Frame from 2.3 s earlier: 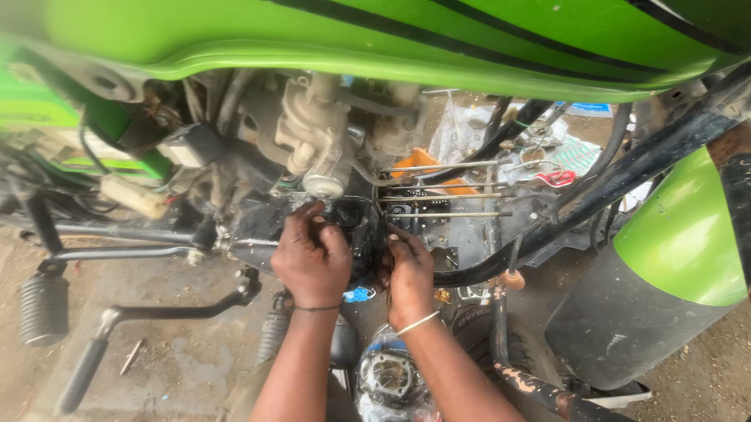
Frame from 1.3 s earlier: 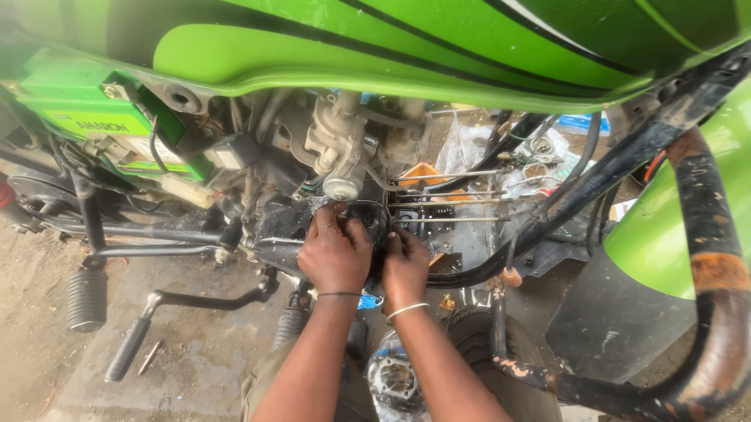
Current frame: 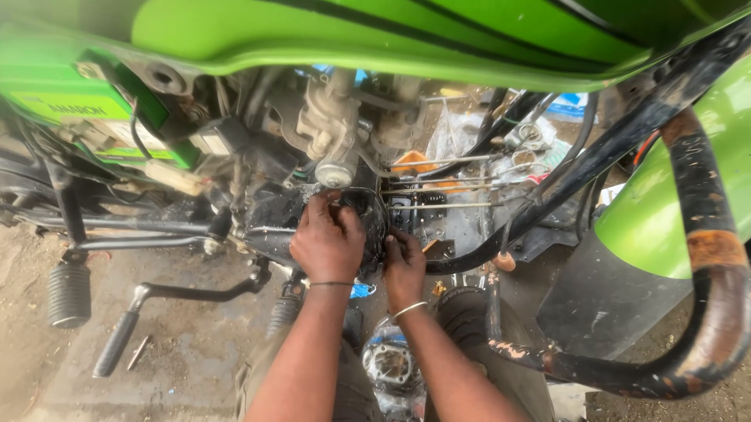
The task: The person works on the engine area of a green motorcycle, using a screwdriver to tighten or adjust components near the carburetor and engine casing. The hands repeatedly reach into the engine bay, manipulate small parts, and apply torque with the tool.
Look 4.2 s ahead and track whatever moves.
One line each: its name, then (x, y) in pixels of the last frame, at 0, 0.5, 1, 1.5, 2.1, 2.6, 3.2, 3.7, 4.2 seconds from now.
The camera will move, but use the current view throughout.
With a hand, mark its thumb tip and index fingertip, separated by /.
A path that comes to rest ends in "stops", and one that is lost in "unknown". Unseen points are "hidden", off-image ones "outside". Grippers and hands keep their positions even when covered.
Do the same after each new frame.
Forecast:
right hand: (389, 239)/(385, 231) (391, 233)/(386, 224) (386, 238)/(397, 225) (398, 233)/(399, 221) (393, 231)/(398, 218) (391, 225)/(398, 216) (394, 230)/(397, 225) (394, 226)/(390, 226) (387, 236)/(387, 230)

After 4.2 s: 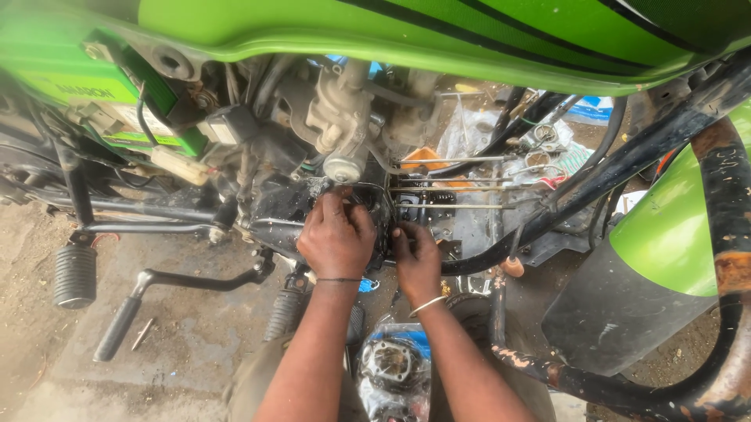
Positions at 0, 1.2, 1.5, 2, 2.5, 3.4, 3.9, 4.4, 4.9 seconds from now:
right hand: (395, 232)/(396, 226) (396, 224)/(394, 222) (395, 230)/(391, 228) (399, 227)/(395, 230) (399, 225)/(397, 228) (398, 220)/(397, 220) (394, 211)/(394, 205) (396, 204)/(394, 199) (395, 208)/(394, 209)

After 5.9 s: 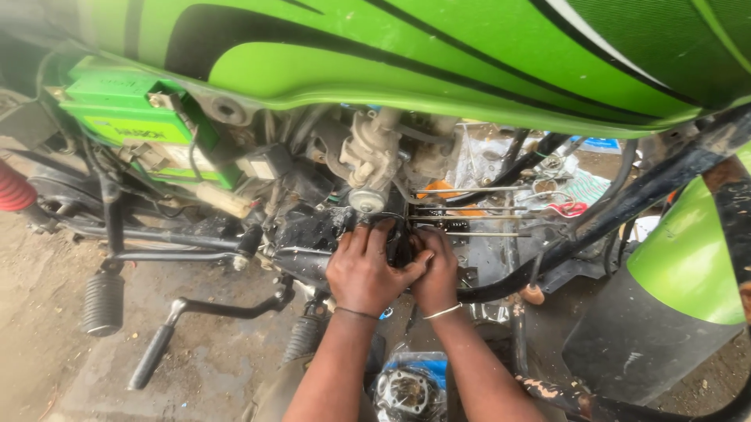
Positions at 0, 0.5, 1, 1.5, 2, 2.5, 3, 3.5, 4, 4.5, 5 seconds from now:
thin metal scraper tool with orange end: hidden hidden hidden hidden (411, 238) (407, 247) (410, 252) (409, 249) (410, 254) (418, 266) (412, 267)
left hand: (429, 251)/(387, 220) (419, 247)/(389, 219) (421, 248)/(387, 216) (421, 249)/(388, 220) (421, 248)/(389, 222) (391, 235)/(385, 223) (387, 235)/(381, 224) (385, 232)/(378, 220) (385, 240)/(380, 223) stops
right hand: (414, 242)/(417, 233) (412, 243)/(417, 235) (410, 238)/(414, 242) (411, 240)/(417, 241) (415, 240)/(415, 228) (405, 255)/(404, 234) (413, 251)/(409, 236) (411, 242)/(405, 235) (410, 248)/(404, 240) (417, 243)/(412, 244) (412, 240)/(404, 242)

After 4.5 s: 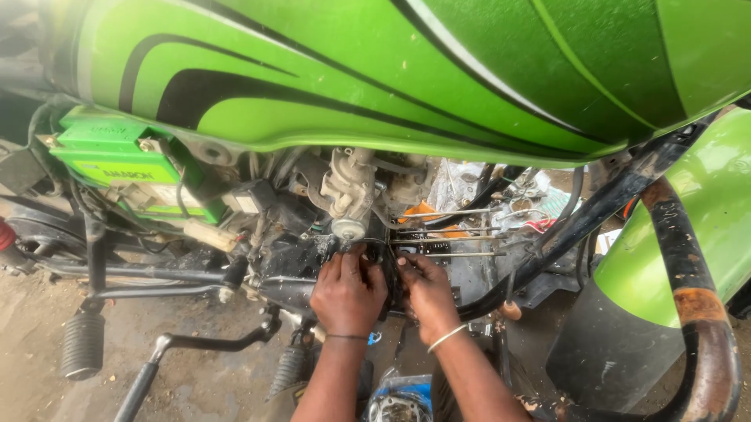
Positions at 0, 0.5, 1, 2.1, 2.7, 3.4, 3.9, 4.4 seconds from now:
right hand: (400, 261)/(395, 263) (395, 259)/(387, 261) (396, 265)/(389, 264) (396, 261)/(389, 256) (396, 260)/(389, 258) (390, 253)/(386, 248) (397, 259)/(389, 256) (389, 240)/(388, 242)

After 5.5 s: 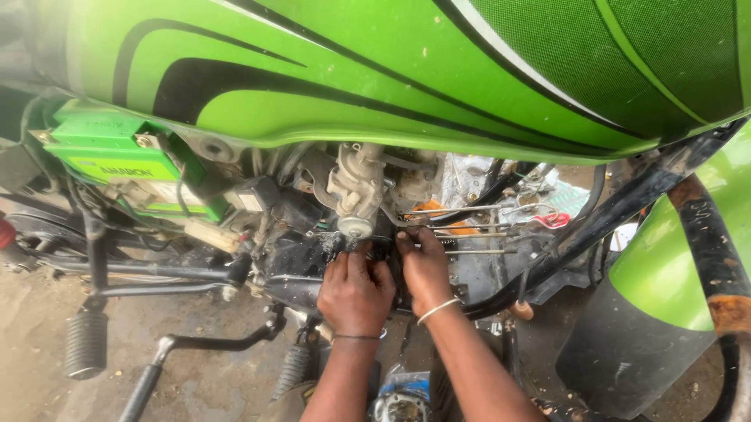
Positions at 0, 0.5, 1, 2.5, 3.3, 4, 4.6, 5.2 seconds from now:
thin metal scraper tool with orange end: hidden (399, 280) (409, 301) hidden hidden hidden (400, 224) (400, 221)
right hand: (399, 235)/(396, 233) (401, 255)/(396, 255) (402, 252)/(399, 257) (427, 229)/(409, 218) (426, 226)/(407, 221) (425, 232)/(410, 214) (414, 248)/(395, 224) (420, 237)/(406, 229)

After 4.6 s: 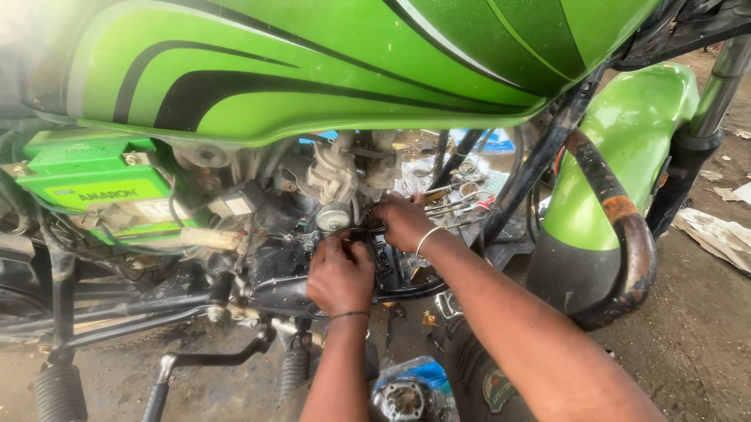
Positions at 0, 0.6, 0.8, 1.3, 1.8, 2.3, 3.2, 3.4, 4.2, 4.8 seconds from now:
right hand: (393, 234)/(371, 217) (396, 223)/(382, 220) (391, 229)/(382, 225) (391, 231)/(391, 233) (389, 231)/(371, 224) (392, 226)/(377, 216) (384, 229)/(375, 226) (386, 233)/(374, 229) (387, 232)/(372, 221) (388, 237)/(368, 224)

